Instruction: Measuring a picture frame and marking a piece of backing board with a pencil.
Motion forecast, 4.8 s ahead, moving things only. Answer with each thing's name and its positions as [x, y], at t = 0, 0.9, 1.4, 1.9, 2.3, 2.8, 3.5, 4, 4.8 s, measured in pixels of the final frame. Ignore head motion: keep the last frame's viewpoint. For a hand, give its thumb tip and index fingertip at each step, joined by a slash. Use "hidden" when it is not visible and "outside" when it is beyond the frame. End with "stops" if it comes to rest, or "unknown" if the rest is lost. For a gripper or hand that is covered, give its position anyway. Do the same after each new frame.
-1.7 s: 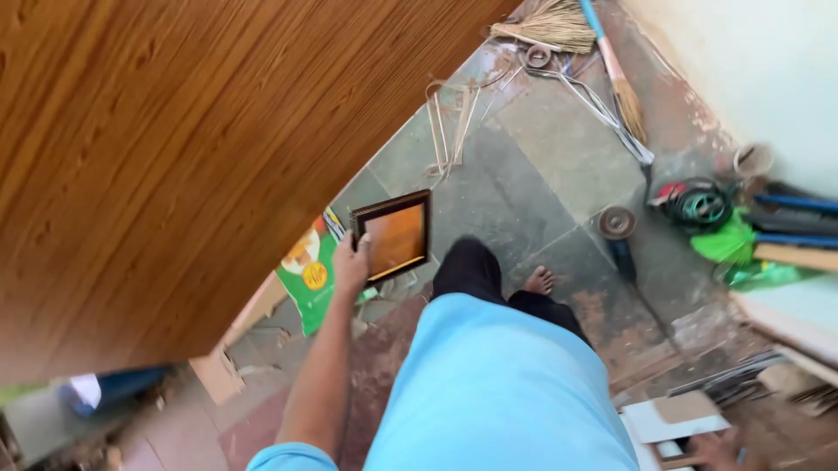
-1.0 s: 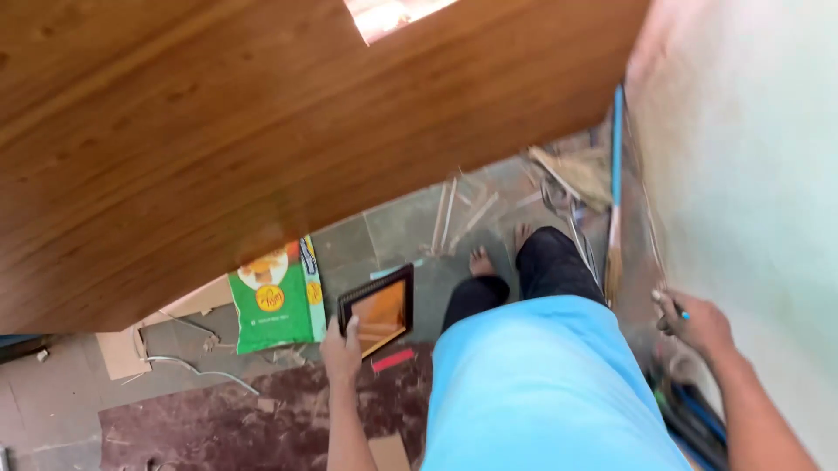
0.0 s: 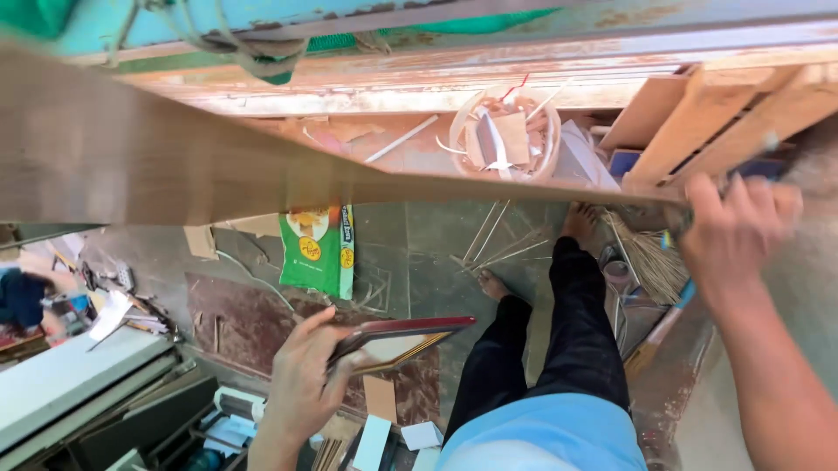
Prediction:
black and gold picture frame: [395, 345] [456, 297] [459, 365] [440, 369] [439, 363] [438, 333] [442, 309] [434, 307] [430, 294]
dark pencil with blue and yellow end: [681, 225] [705, 324] [688, 325] [721, 232] [751, 147] [694, 226] [671, 152] [677, 129] [656, 202]
large notched sheet with woodgrain face and white back: [249, 177] [311, 256] [402, 253] [387, 260] [383, 253] [389, 243] [379, 229] [374, 236] [372, 236]
small slatted wooden stand: [733, 124] [733, 124] [733, 124] [730, 130] [727, 133] [728, 239] [691, 241] stops
dark brown hardboard panel: [644, 111] [644, 111] [644, 111] [644, 111] [644, 111] [644, 111] [649, 109] [653, 107] [632, 180]
left hand: [358, 349]/[349, 333] [425, 305]/[417, 290] [433, 350]/[427, 334] [422, 366]/[416, 357] [421, 357]/[411, 351] [414, 332]/[410, 324] [412, 319]/[414, 311] [409, 309]/[413, 305] [417, 298]/[412, 297]
right hand: [689, 198]/[706, 215] [711, 344]/[710, 338] [695, 333]/[687, 328] unknown

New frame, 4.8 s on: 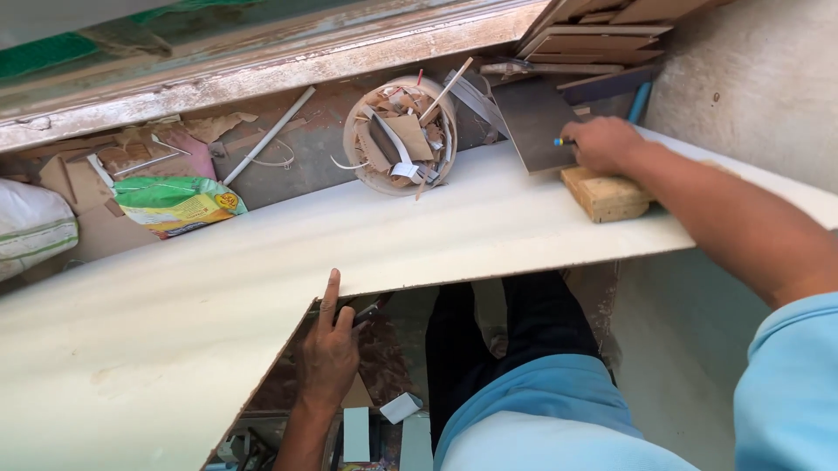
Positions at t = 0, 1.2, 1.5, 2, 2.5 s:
black and gold picture frame: [365, 311] [383, 313] [376, 305] stops
dark pencil with blue and yellow end: [563, 141] [639, 53] [626, 57] [605, 64] [587, 71]
large notched sheet with woodgrain face and white back: [275, 268] [236, 278] [234, 268] [248, 269] [259, 267]
right hand: [578, 149]/[565, 138] [575, 81]/[577, 43] [590, 49]/[584, 27] [585, 48]/[576, 36] [566, 78]/[564, 75]

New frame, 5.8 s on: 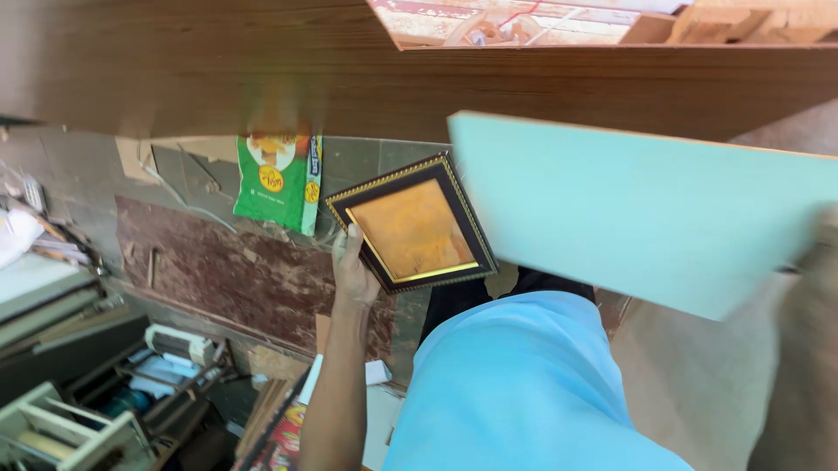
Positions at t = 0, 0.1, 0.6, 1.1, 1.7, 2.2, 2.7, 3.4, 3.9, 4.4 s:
black and gold picture frame: [411, 225] [416, 232] [481, 239] [444, 257] [291, 399] outside outside outside outside outside
dark pencil with blue and yellow end: hidden [799, 244] [692, 197] [671, 190] [416, 341] [300, 397] [193, 377] outside outside hidden
white rectangular backing board: hidden [592, 233] [539, 233] [493, 231] [286, 376] [286, 458] outside outside outside outside
left hand: [353, 226]/[366, 212] [356, 230]/[372, 216] [433, 220]/[434, 194] [390, 256]/[391, 228] [279, 430]/[277, 417] outside outside outside outside outside

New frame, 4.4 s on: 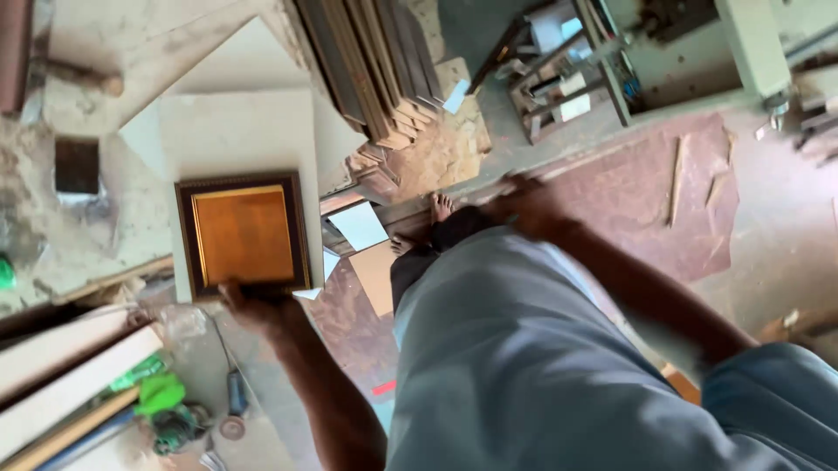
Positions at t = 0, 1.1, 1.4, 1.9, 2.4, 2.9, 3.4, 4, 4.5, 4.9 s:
black and gold picture frame: [244, 235] [281, 174] stops
dark pencil with blue and yellow end: hidden hidden hidden [598, 61] [628, 12] [582, 20] [576, 39] [608, 40] [562, 66] [567, 28]
white rectangular backing board: [241, 190] [275, 125] stops
small blue pencil sharpener: hidden hidden hidden [568, 53] [507, 66] [514, 45] [503, 64] [534, 65] [535, 72] [511, 78]
left hand: [227, 284]/[223, 266] [283, 294]/[285, 301] [364, 277]/[357, 276] [570, 79]/[574, 23] [509, 83]/[502, 55] [529, 58]/[508, 35] [523, 67]/[496, 48] [555, 72]/[529, 34] [543, 93]/[526, 53] [522, 91]/[511, 74]
right hand: [502, 211]/[497, 209] [613, 102]/[619, 96] [622, 93]/[633, 76] [575, 59]/[574, 34] outside/[630, 22] [645, 4]/[612, 24] [617, 22]/[591, 27] [590, 65]/[581, 52] [549, 82]/[548, 58] [598, 38]/[575, 65]

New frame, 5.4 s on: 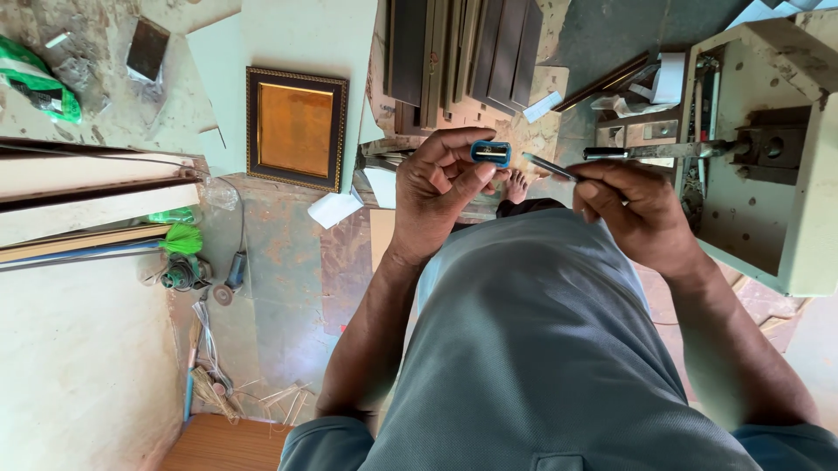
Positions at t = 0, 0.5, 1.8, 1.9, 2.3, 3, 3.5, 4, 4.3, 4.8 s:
dark pencil with blue and yellow end: [566, 173] [562, 168] [553, 201] [555, 211] [551, 196] [557, 216] [549, 215] [551, 215] [547, 198] [544, 220]
small blue pencil sharpener: [491, 153] [498, 165] [522, 200] [526, 207] [512, 192] [524, 216] [510, 213] [524, 213] [509, 194] [519, 218]
left hand: [489, 169]/[486, 135] [498, 180]/[493, 147] [521, 213]/[527, 179] [522, 216]/[532, 183] [523, 209]/[521, 175] [527, 236]/[530, 201] [522, 229]/[517, 190] [528, 237]/[532, 203] [521, 212]/[516, 178] [521, 233]/[522, 196]
right hand: [586, 183]/[567, 178] [592, 171]/[586, 153] [571, 205]/[570, 205] [573, 213]/[569, 219] [570, 190]/[575, 167] [569, 220]/[570, 215] [557, 223]/[574, 205] [558, 222]/[561, 231] [561, 197]/[572, 172] [558, 223]/[564, 234]

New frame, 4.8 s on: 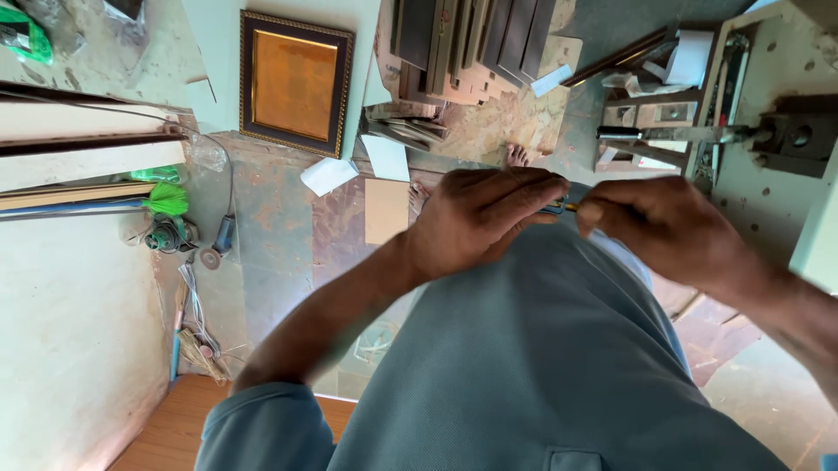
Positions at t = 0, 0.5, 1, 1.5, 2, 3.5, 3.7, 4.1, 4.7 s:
dark pencil with blue and yellow end: [572, 207] [584, 185] [570, 202] [618, 172] [571, 175] [650, 148] [644, 174] [595, 180] hidden
small blue pencil sharpener: [553, 205] [546, 178] [555, 205] [499, 146] [516, 153] [625, 313] [569, 150] [560, 165] hidden
left hand: [552, 221]/[560, 182] [557, 197]/[558, 160] [545, 212]/[560, 177] [507, 154]/[505, 132] [512, 163]/[527, 131] [619, 306]/[646, 244] [579, 180]/[580, 132] [554, 173]/[560, 153] [514, 176]/[521, 151]
right hand: [589, 212]/[591, 223] [601, 179]/[617, 155] [579, 199]/[584, 228] [643, 166]/[621, 205] [585, 183]/[576, 193] [599, 155]/[595, 142] [591, 179]/[596, 141] [564, 187]/[577, 153] [652, 171]/[646, 165]

